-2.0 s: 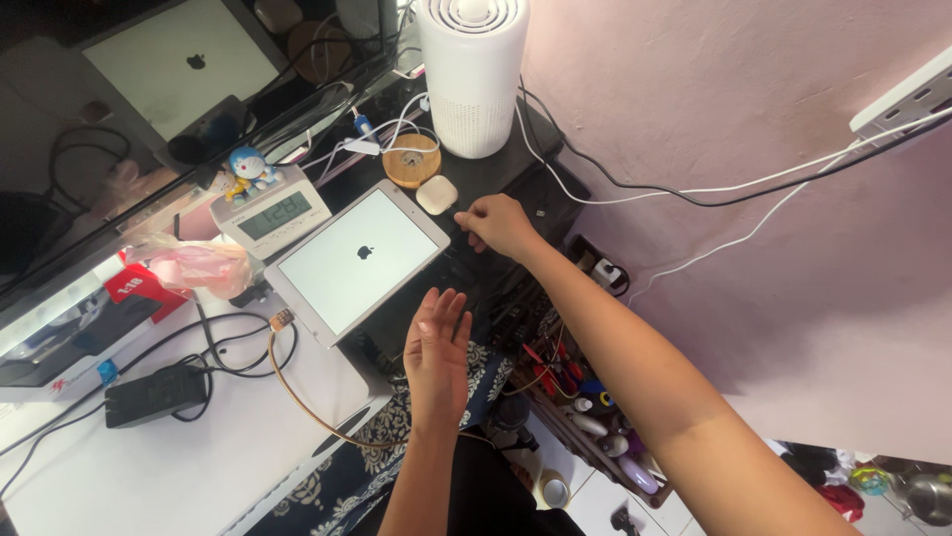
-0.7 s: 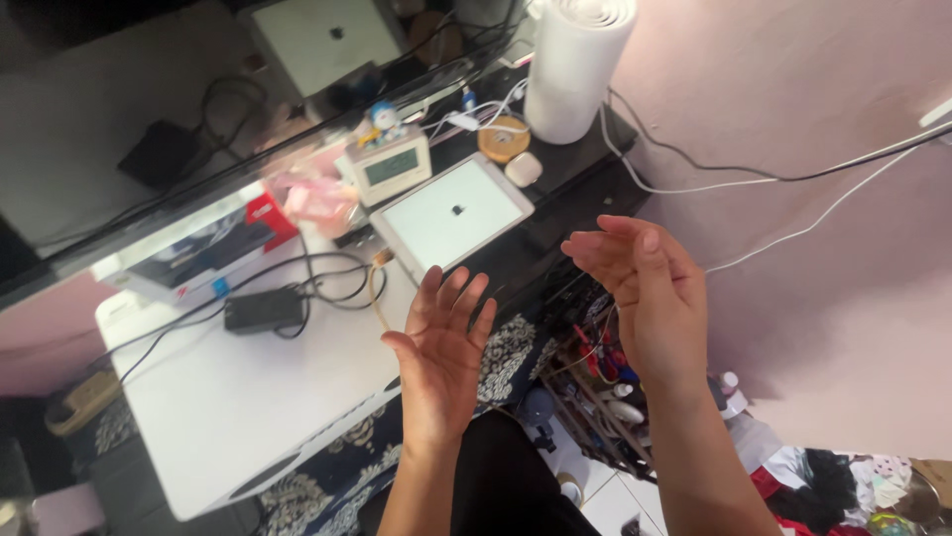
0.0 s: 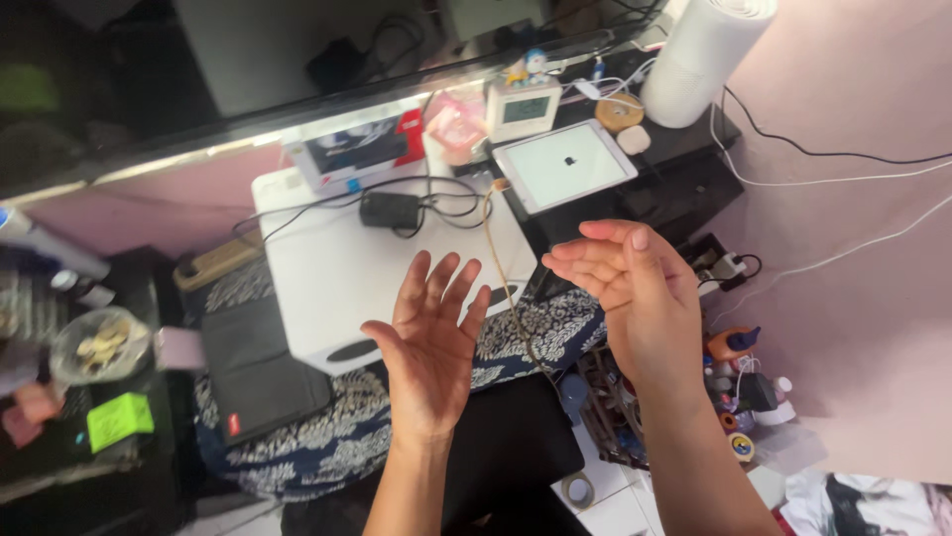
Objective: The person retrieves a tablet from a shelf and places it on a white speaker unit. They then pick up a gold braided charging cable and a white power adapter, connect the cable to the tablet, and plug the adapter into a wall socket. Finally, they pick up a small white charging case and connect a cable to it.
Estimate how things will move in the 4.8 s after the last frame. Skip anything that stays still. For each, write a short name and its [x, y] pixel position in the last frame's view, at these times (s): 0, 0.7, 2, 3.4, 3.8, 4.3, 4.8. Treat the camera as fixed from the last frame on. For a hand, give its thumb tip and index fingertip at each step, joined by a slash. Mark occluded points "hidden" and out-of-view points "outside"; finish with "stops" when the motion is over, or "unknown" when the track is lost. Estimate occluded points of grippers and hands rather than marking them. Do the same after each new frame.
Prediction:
left hand: [364, 328]/[429, 255] outside outside outside outside outside outside
right hand: [645, 231]/[592, 228] outside outside outside outside outside outside

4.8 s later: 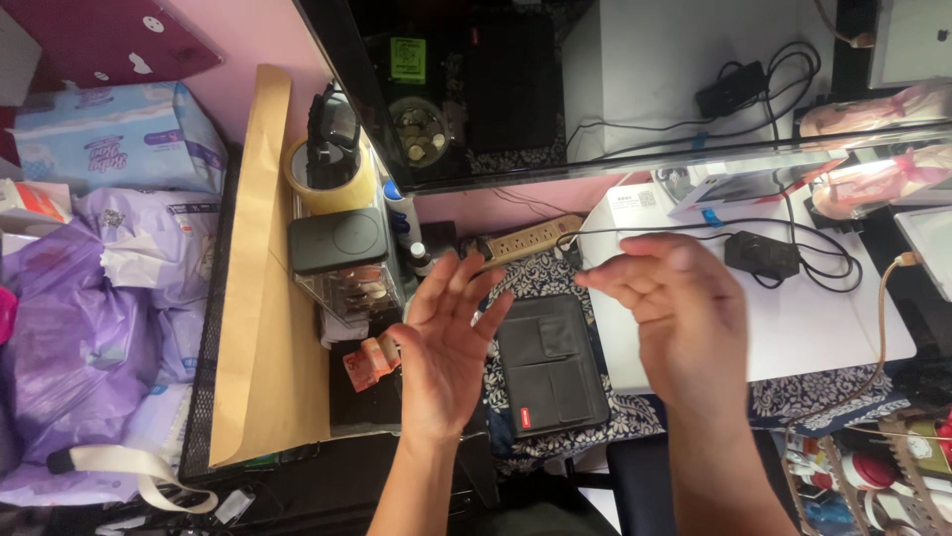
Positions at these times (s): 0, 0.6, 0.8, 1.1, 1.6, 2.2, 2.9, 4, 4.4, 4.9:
pink folding phone in a clear case: [482, 333] [482, 333] [482, 333] [480, 333] [490, 359] [478, 382] [424, 393] [487, 408] [503, 416] [538, 444]
green GaN charger with retractable cable: [450, 393] [450, 393] [450, 393] [450, 393] [450, 393] [450, 393] [450, 393] [546, 343] [556, 346] [573, 350]
left hand: [392, 333]/[451, 261] [432, 359]/[441, 338] [440, 360]/[441, 344] [432, 367]/[432, 355] [435, 373]/[434, 360] [495, 424]/[468, 348] [459, 424]/[425, 357] [446, 357]/[486, 363] [470, 364]/[500, 375] [503, 365]/[517, 372]
right hand: [673, 257]/[629, 251] [521, 338]/[517, 327] [498, 350]/[497, 318] [489, 362]/[479, 309] [489, 385]/[491, 333] [478, 415]/[488, 349] [454, 412]/[459, 369] [531, 399]/[555, 300] [539, 401]/[562, 313] [551, 375]/[576, 318]

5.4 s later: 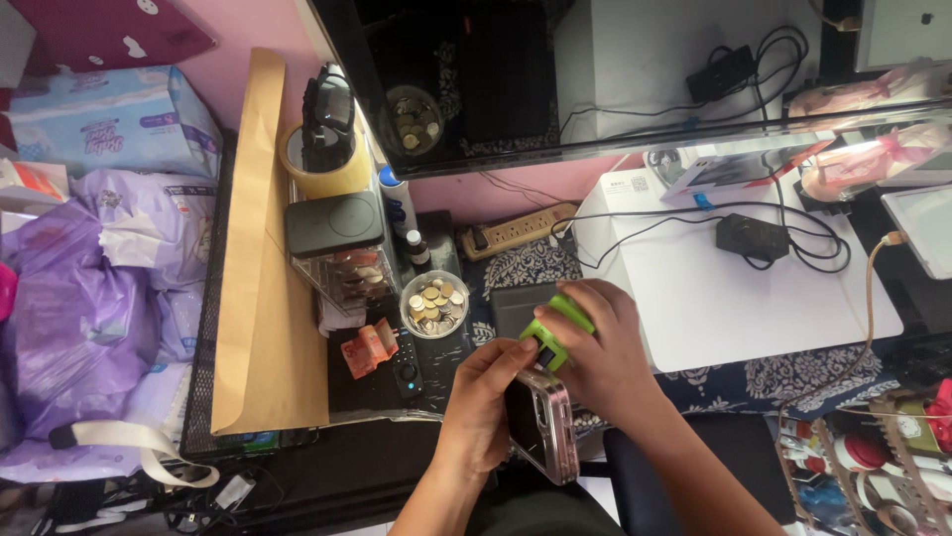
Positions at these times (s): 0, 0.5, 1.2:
pink folding phone in a clear case: [546, 426] [491, 418] [507, 408]
green GaN charger with retractable cable: [556, 331] [705, 251] [607, 306]
left hand: [526, 347]/[528, 356] [470, 348]/[479, 354] [487, 332]/[487, 342]
right hand: [548, 345]/[538, 309] [673, 265]/[715, 225] [584, 329]/[591, 284]

